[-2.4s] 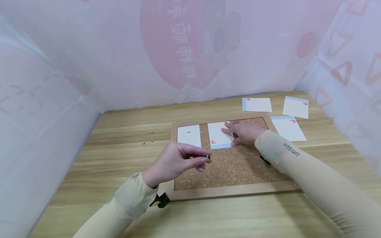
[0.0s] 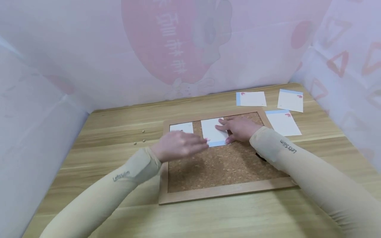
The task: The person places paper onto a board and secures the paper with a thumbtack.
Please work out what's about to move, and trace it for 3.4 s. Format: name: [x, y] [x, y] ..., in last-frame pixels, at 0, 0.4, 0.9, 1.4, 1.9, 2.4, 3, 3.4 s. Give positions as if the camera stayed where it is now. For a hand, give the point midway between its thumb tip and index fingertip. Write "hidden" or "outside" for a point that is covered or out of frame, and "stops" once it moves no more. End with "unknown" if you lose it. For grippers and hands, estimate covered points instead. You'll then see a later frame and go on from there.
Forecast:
left hand: [200, 145] [205, 124] [208, 122] [210, 125] stops

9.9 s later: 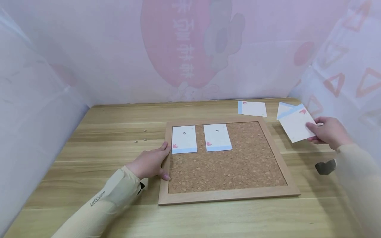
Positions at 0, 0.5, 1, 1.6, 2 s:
white note paper with blue stripe: [298, 123] [283, 133] [270, 132] [259, 137] [259, 130]
right hand: [300, 126] [289, 132] [279, 133] [269, 130] [266, 128]

